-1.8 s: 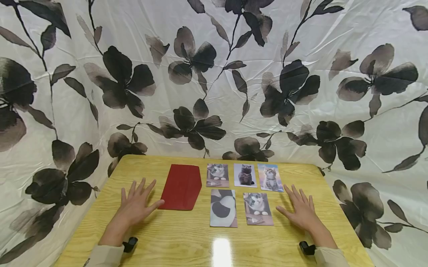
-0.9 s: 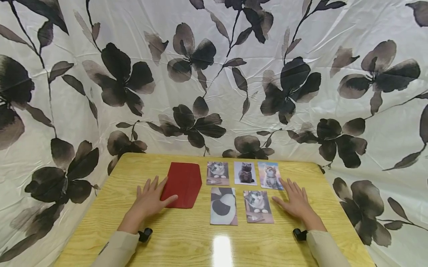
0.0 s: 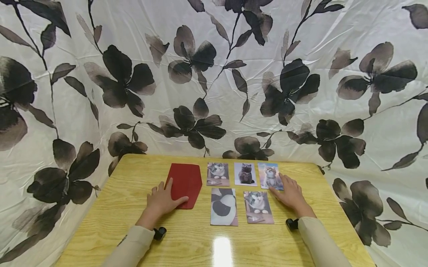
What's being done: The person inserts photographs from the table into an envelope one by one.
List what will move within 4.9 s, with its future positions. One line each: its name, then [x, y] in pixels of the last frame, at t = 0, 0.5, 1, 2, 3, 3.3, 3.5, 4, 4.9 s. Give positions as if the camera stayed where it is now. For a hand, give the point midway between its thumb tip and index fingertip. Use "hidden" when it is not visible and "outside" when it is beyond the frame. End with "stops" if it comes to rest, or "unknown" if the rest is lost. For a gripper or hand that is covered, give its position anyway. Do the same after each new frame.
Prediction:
red envelope: [182, 186] [183, 186] [183, 185] [182, 183] [189, 176] [189, 176] [190, 176] stops
pastel kitten photo: [271, 177] [271, 177] [270, 177] [271, 177] [270, 174] [265, 170] [256, 170] [241, 170] [218, 170]
left hand: [174, 188] [172, 189] [170, 190] [167, 189] [175, 183] [176, 183] [176, 183] [179, 183] [181, 184]
right hand: [268, 179] [269, 180] [270, 180] [271, 184] [273, 180] [268, 177] [260, 177] [245, 177] [223, 176]

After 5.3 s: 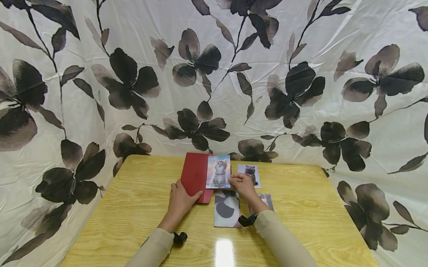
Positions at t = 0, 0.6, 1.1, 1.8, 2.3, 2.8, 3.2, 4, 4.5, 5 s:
pastel kitten photo: [218, 172] [214, 171] [211, 171] [208, 174] [208, 174] [208, 173] [207, 173] stops
right hand: [222, 178] [218, 176] [212, 175] [206, 177] [204, 177] [202, 177] [203, 176] [199, 174] [200, 174] [209, 173]

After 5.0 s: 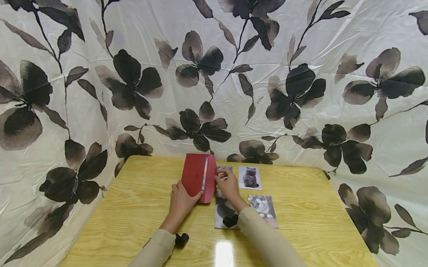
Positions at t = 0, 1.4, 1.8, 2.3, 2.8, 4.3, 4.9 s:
dark gray cat photo: [249, 177] [249, 177] [249, 177] [250, 177] [249, 177] [246, 171] [236, 169]
right hand: [210, 174] [250, 177] [252, 180] [251, 182] [251, 183] [250, 177] [240, 175]

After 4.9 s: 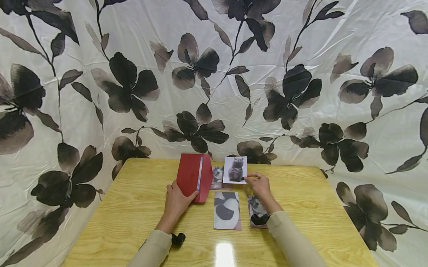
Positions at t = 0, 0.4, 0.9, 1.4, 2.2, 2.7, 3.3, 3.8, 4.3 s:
dark gray cat photo: [235, 170] [227, 169] [217, 170] [211, 171] [207, 172] [205, 172] [202, 173] stops
right hand: [239, 176] [232, 176] [221, 176] [216, 177] [208, 178] [204, 178] [199, 179] [195, 180] [195, 180]

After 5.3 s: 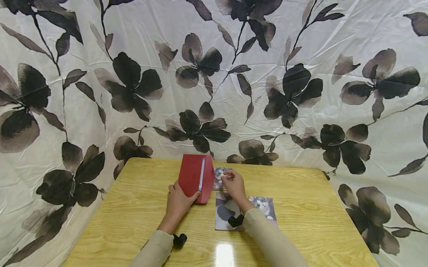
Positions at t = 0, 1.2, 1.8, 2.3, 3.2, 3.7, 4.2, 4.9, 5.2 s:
gray and white cat photo: [221, 177] [221, 177] [221, 177] [229, 174] [229, 173] [228, 174] [231, 169] [233, 162] [230, 163]
right hand: [217, 175] [225, 180] [224, 181] [225, 181] [226, 179] [226, 179] [230, 176] [232, 171] [228, 171]

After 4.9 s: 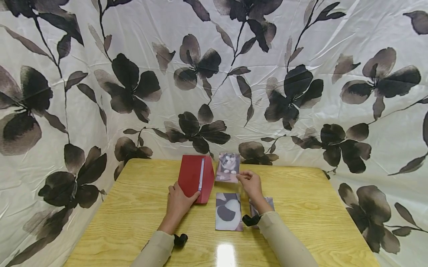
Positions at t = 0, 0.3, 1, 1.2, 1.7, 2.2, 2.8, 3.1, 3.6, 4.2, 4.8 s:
gray and white cat photo: [227, 168] [224, 168] [213, 173] [212, 174] [210, 175] [207, 174] [204, 174] stops
right hand: [231, 174] [227, 175] [217, 179] [215, 180] [212, 179] [207, 178] [201, 179] [200, 180] [197, 181] [198, 181] [211, 180]

